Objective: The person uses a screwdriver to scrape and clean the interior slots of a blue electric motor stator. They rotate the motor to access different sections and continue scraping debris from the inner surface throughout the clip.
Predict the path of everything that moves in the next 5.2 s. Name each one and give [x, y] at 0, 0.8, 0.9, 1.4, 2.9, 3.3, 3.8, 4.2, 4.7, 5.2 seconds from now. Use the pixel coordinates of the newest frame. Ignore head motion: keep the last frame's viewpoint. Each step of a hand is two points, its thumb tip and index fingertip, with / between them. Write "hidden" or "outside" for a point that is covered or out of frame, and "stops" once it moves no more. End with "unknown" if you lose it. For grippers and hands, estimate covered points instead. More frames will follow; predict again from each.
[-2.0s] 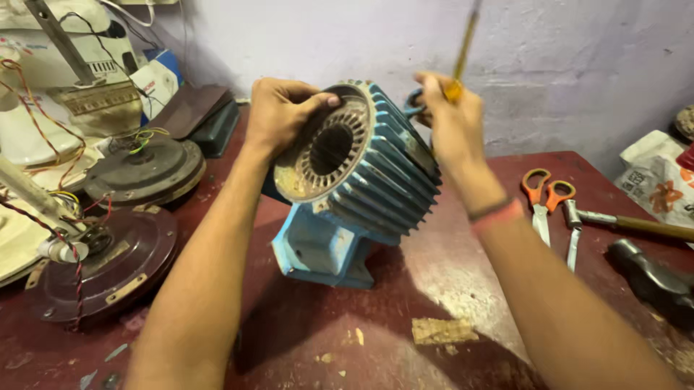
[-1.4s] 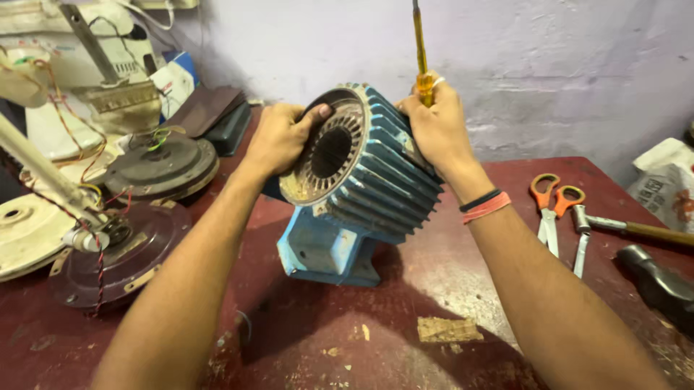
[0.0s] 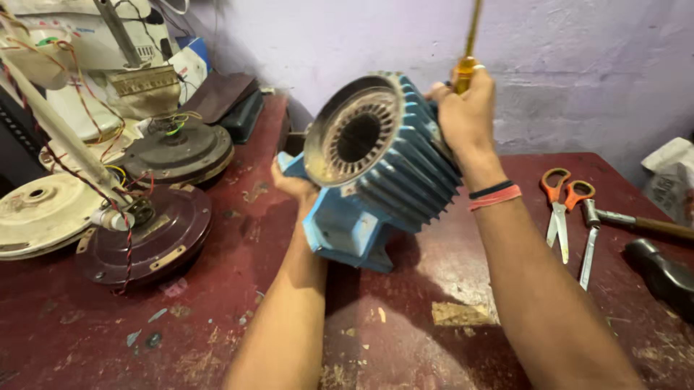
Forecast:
blue finned motor stator: [371, 168] [357, 185] [362, 183] [371, 193] [379, 203] [389, 225] [395, 217] stops
yellow screwdriver with black tape: [467, 63] [464, 119] [469, 119] [472, 130] [485, 194] [506, 263] [555, 105] [476, 103] [455, 55] [437, 60]
left hand: [282, 162]/[300, 150] [267, 137]/[276, 133] [270, 134]/[278, 130] [274, 132]/[293, 131] [344, 150]/[339, 145] [337, 118]/[334, 124] [333, 102]/[329, 98] [382, 121]/[383, 58] [379, 103]/[381, 112] [333, 100]/[323, 99]
right hand: [437, 85]/[450, 80] [442, 131]/[436, 129] [443, 135]/[437, 134] [447, 145]/[436, 145] [466, 203]/[463, 202] [472, 277]/[474, 273] [528, 123]/[548, 98] [483, 86]/[446, 92] [447, 67]/[434, 57] [398, 98]/[395, 110]

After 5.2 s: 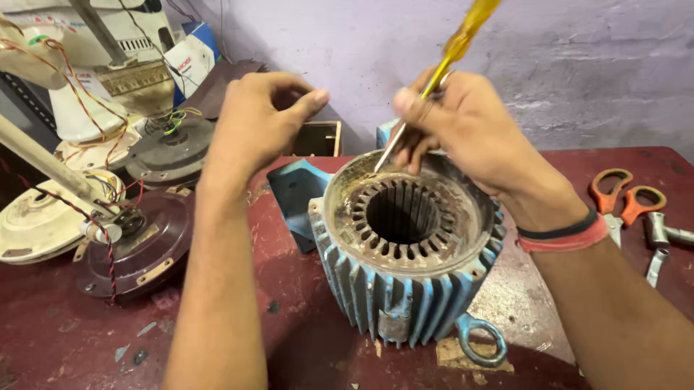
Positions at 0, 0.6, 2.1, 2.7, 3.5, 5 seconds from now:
yellow screwdriver with black tape: [453, 52] [399, 101] [363, 108] [385, 89] [368, 102] [369, 100]
left hand: [327, 103]/[317, 100] [352, 145]/[340, 132] stops
right hand: [401, 102]/[400, 115] [367, 171]/[366, 163] [347, 169]/[354, 155] [352, 160]/[362, 146] [350, 166]/[357, 151] [351, 162]/[362, 153]

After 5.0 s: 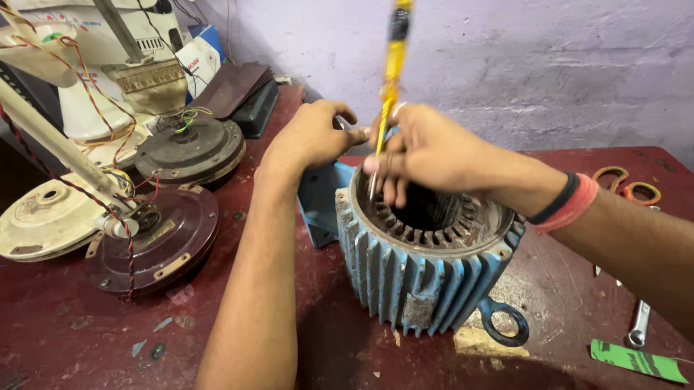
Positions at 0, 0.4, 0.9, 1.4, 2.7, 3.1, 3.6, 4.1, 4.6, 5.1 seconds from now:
yellow screwdriver with black tape: [390, 90] [398, 80] [393, 81] [392, 83] [399, 87] [404, 76] [403, 78] [403, 81] [475, 125] [494, 159]
right hand: [371, 151]/[381, 142] [368, 156]/[375, 151] [369, 152]/[374, 136] [368, 152]/[373, 135] [370, 151]/[376, 150] [370, 156]/[373, 148] [372, 154]/[378, 140] [374, 156]/[378, 142] [391, 188]/[382, 178] [401, 201]/[388, 200]

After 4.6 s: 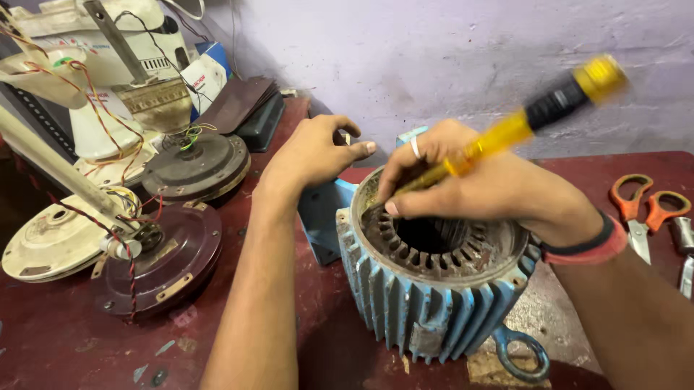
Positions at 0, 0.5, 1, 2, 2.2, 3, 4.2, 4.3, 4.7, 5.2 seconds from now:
yellow screwdriver with black tape: [483, 147] [503, 184] [493, 187] [503, 165] [504, 165] [503, 158] [500, 164] [510, 163] [502, 160] [497, 156]
left hand: [372, 149]/[353, 133] [371, 149]/[354, 141] [370, 149]/[355, 143] [370, 149]/[353, 142] [369, 149]/[353, 142] [371, 149]/[353, 142] [388, 155]/[381, 144] [387, 155]/[381, 132] [387, 156]/[377, 130] [385, 155]/[374, 133]
right hand: [395, 213]/[386, 203] [406, 228]/[392, 226] [406, 227]/[394, 222] [412, 219]/[404, 213] [408, 218]/[402, 210] [411, 211]/[404, 207] [406, 215]/[400, 207] [406, 218]/[400, 210] [410, 209]/[403, 205] [409, 210]/[402, 207]

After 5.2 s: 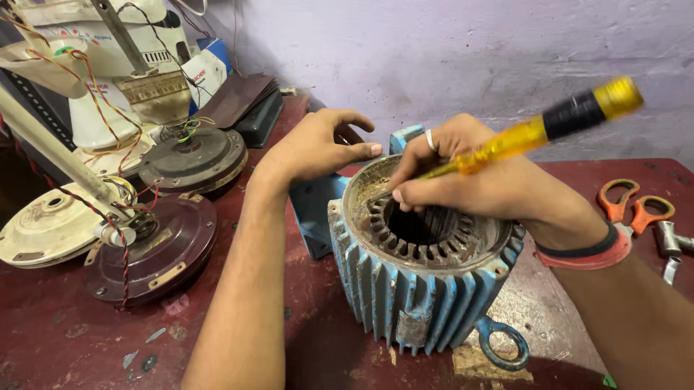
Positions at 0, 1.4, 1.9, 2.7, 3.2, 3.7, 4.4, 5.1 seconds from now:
yellow screwdriver with black tape: [490, 152] [496, 138] [499, 128] [501, 125] [494, 128] [501, 121] [498, 139] [493, 161]
right hand: [402, 204]/[395, 201] [408, 195]/[404, 199] [415, 189]/[412, 195] [412, 187]/[413, 195] [410, 185]/[410, 194] [411, 188]/[411, 196] [407, 195]/[404, 202] [404, 211]/[397, 200]

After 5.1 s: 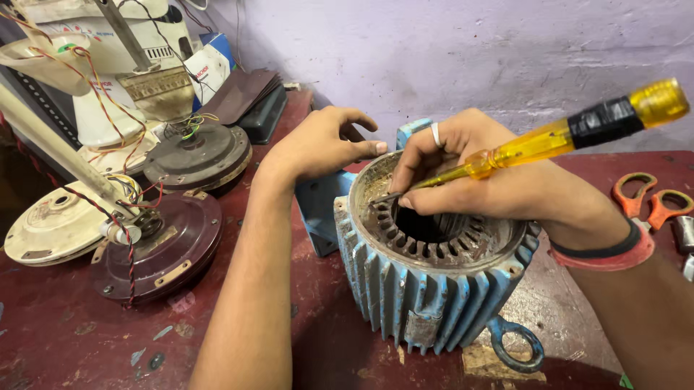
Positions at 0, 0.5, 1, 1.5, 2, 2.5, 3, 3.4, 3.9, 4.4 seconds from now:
yellow screwdriver with black tape: [503, 157] [508, 148] [504, 147] [503, 151] [503, 157] [511, 202] [509, 225] [490, 215] [504, 210] [491, 233]
right hand: [411, 208]/[403, 197] [408, 206]/[413, 200] [409, 202]/[413, 198] [408, 202]/[413, 199] [408, 214]/[403, 205] [418, 239]/[398, 229] [405, 237]/[404, 224] [401, 227]/[402, 223] [401, 227]/[401, 220] [402, 225]/[408, 219]

